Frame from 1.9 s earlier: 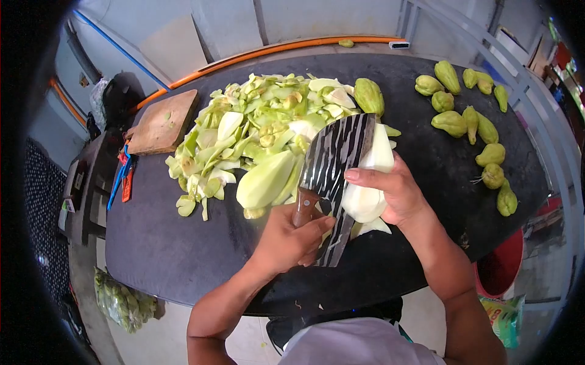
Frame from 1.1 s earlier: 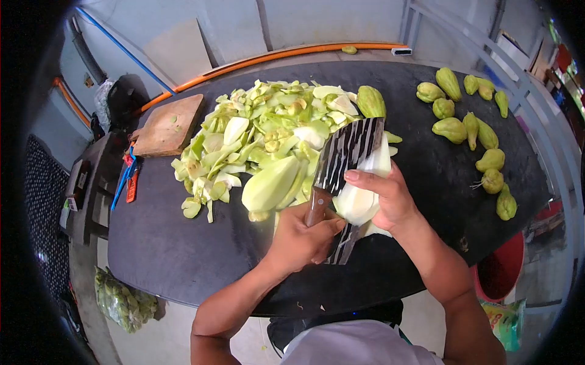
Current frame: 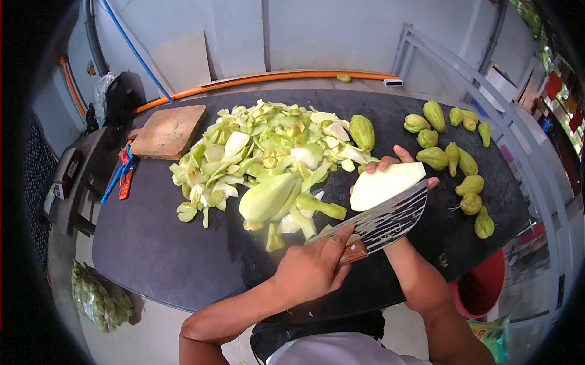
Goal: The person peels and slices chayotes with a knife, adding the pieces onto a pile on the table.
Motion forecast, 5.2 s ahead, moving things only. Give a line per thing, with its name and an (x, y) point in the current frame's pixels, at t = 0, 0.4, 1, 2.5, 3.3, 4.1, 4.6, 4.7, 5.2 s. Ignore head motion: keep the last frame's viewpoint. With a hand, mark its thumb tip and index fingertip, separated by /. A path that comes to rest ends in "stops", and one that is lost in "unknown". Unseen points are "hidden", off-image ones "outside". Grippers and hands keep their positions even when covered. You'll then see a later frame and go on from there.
striped cleaver with wooden handle: (379, 224) (378, 218) (358, 197) (217, 134) (188, 146) (206, 149) (324, 190) (328, 191) (327, 195)
peeled chayote half: (384, 184) (380, 185) (346, 186) hidden hidden hidden hidden hidden hidden
peeled chayote half: (268, 197) (268, 197) (268, 197) (268, 197) (248, 189) (387, 147) (370, 169) (370, 177) (370, 181)
left hand: (347, 262)/(349, 222) (340, 258)/(345, 219) (333, 231)/(331, 205) (221, 152)/(222, 148) (194, 155)/(196, 168) (209, 157)/(209, 173) (315, 213)/(319, 213) (322, 217)/(321, 220) (321, 225)/(319, 227)
right hand: (436, 181)/(396, 147) (429, 176)/(386, 151) (403, 163)/(363, 163) (494, 184)/(504, 170) (263, 204)/(238, 187) (387, 142)/(370, 137) (379, 159)/(363, 143) (379, 163)/(368, 141) (385, 153)/(372, 140)

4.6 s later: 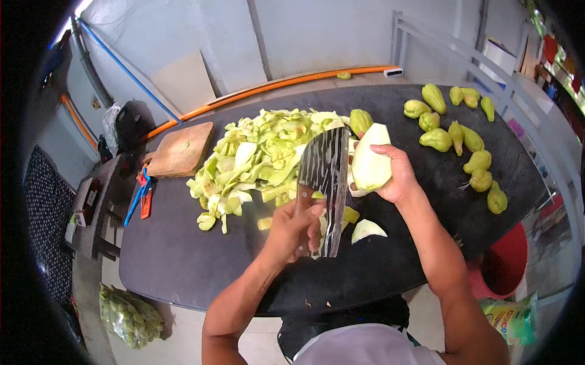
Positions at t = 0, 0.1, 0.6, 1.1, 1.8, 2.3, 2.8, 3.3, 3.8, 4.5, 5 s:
striped cleaver with wooden handle: (324, 182) (329, 184) (330, 187) (333, 185) (343, 184) (348, 190) (326, 181) (325, 183) (328, 185) (331, 182) (333, 180)
peeled chayote half: (371, 159) (372, 166) (371, 169) (365, 185) (356, 200) (372, 209) (374, 166) (368, 172) (366, 177) (362, 181) (362, 181)
left hand: (318, 205)/(324, 205) (325, 208)/(327, 212) (326, 216)/(325, 218) (330, 218)/(328, 221) (338, 220)/(334, 224) (345, 219)/(337, 228) (321, 206)/(319, 215) (320, 206)/(319, 217) (325, 208)/(323, 220) (335, 210)/(332, 220) (338, 210)/(329, 223)
right hand: (375, 147)/(360, 134) (376, 151)/(364, 132) (378, 140)/(366, 130) (363, 152)/(356, 137) (361, 155)/(348, 145) (390, 140)/(347, 144) (396, 132)/(369, 134) (379, 140)/(356, 130) (361, 164)/(345, 154) (352, 170)/(342, 156) (349, 172)/(340, 155)

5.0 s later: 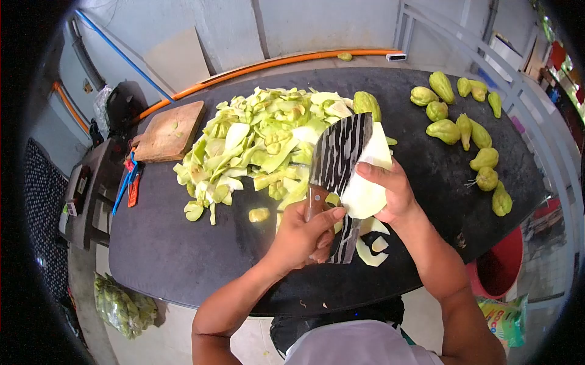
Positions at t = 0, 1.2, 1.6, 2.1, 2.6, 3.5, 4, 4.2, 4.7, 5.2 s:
striped cleaver with wooden handle: (336, 173) (388, 206) (390, 202) (380, 188) (385, 193) (385, 191) (378, 183) (367, 173) (271, 146) (274, 151)
peeled chayote half: (369, 175) (394, 162) (391, 164) (383, 158) (377, 156) (373, 160) (365, 160) (354, 162) (411, 159) (489, 273)
left hand: (342, 208)/(330, 223) (348, 247)/(353, 206) (347, 240)/(353, 202) (344, 235)/(350, 198) (339, 242)/(346, 200) (346, 235)/(346, 196) (345, 228)/(340, 187) (343, 222)/(336, 187) (284, 181)/(276, 164) (274, 173)/(268, 158)
right hand: (357, 166)/(345, 143) (449, 154)/(403, 123) (434, 158)/(398, 130) (415, 158)/(385, 129) (405, 170)/(384, 123) (401, 178)/(383, 130) (390, 170)/(368, 134) (380, 178)/(358, 132) (432, 146)/(403, 121) (507, 268)/(513, 268)

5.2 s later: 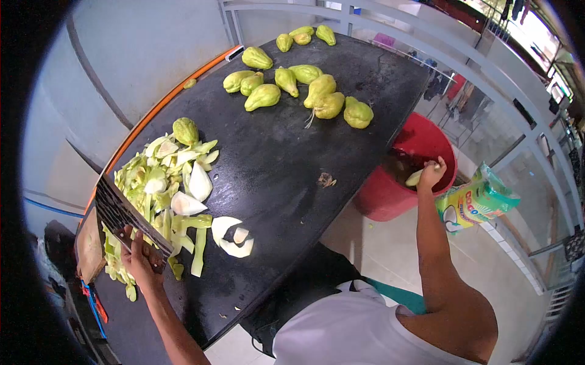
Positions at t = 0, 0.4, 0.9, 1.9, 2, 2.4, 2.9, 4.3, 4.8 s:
striped cleaver with wooden handle: (128, 217) (115, 226) (106, 231) (152, 217) (153, 217) (152, 211) (139, 211) (149, 222) (140, 209)
whole green chayote: (186, 131) (186, 131) (182, 127) (186, 176) (187, 176) (184, 198) (176, 190) (183, 180) (172, 195)
left hand: (136, 233)/(130, 225) (130, 235)/(126, 232) (129, 239)/(127, 236) (180, 244)/(152, 220) (182, 245)/(152, 219) (168, 243)/(152, 219) (157, 237)/(149, 231) (169, 247)/(153, 226) (160, 241)/(151, 229)
right hand: (431, 160)/(438, 156) (318, 75)/(319, 54) (167, 132)/(175, 115) (195, 212)/(189, 199) (194, 214)/(190, 199) (176, 202)/(179, 189) (170, 210)/(165, 179) (182, 203)/(184, 182) (161, 204)/(166, 186)

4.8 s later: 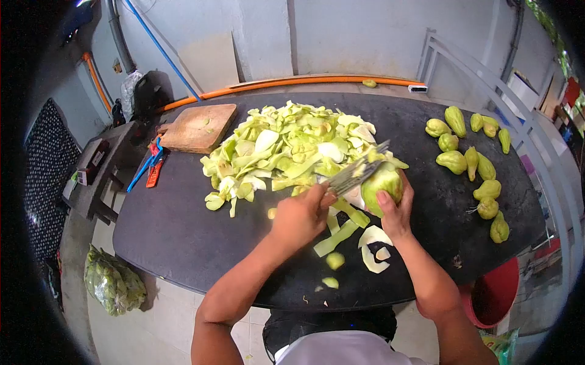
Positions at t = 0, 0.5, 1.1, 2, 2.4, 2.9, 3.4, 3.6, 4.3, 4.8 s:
striped cleaver with wooden handle: (352, 173) (375, 202) (364, 180) (368, 183) (381, 209) (342, 167) (299, 189) (299, 189) (326, 182) (356, 205)
whole green chayote: (382, 188) (379, 175) (383, 194) (384, 190) (380, 177) (376, 195) (384, 177) (391, 168) (374, 184) (364, 181)
left hand: (322, 205)/(324, 189) (337, 223)/(347, 197) (329, 210)/(333, 194) (336, 216)/(340, 194) (344, 228)/(353, 194) (320, 194)/(316, 185) (315, 307)/(325, 294) (317, 246)/(323, 228) (313, 197)/(305, 189) (330, 216)/(335, 195)
right hand: (379, 190)/(378, 175) (369, 199)/(386, 172) (384, 192)/(376, 174) (383, 195)/(383, 173) (367, 205)/(379, 178) (374, 206)/(370, 181) (376, 175)/(383, 169) (380, 174)/(396, 160) (368, 186)/(370, 179) (363, 195)/(363, 184)

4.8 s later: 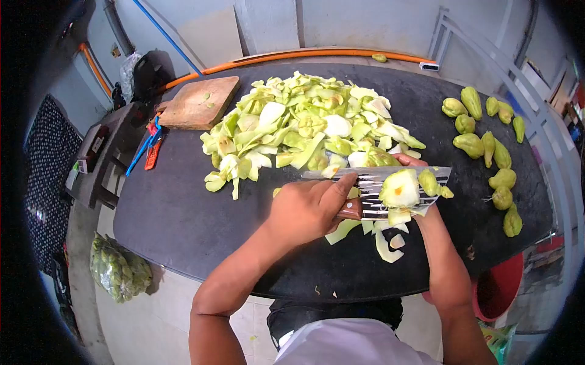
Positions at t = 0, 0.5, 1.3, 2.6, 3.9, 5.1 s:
striped cleaver with wooden handle: (377, 192) (328, 127) (389, 182) (403, 193) (385, 177) (406, 193)
whole green chayote: (382, 162) (400, 154) (384, 156) (396, 162) (391, 156) (407, 162)
left hand: (344, 201)/(351, 177) (307, 157)/(303, 147) (352, 197)/(359, 172) (388, 228)/(394, 179) (366, 217)/(366, 162) (381, 229)/(386, 176)
right hand: (381, 177)/(380, 164) (410, 158)/(402, 142) (378, 179)/(386, 161) (412, 152)/(387, 151) (409, 151)/(386, 148) (428, 152)/(402, 143)

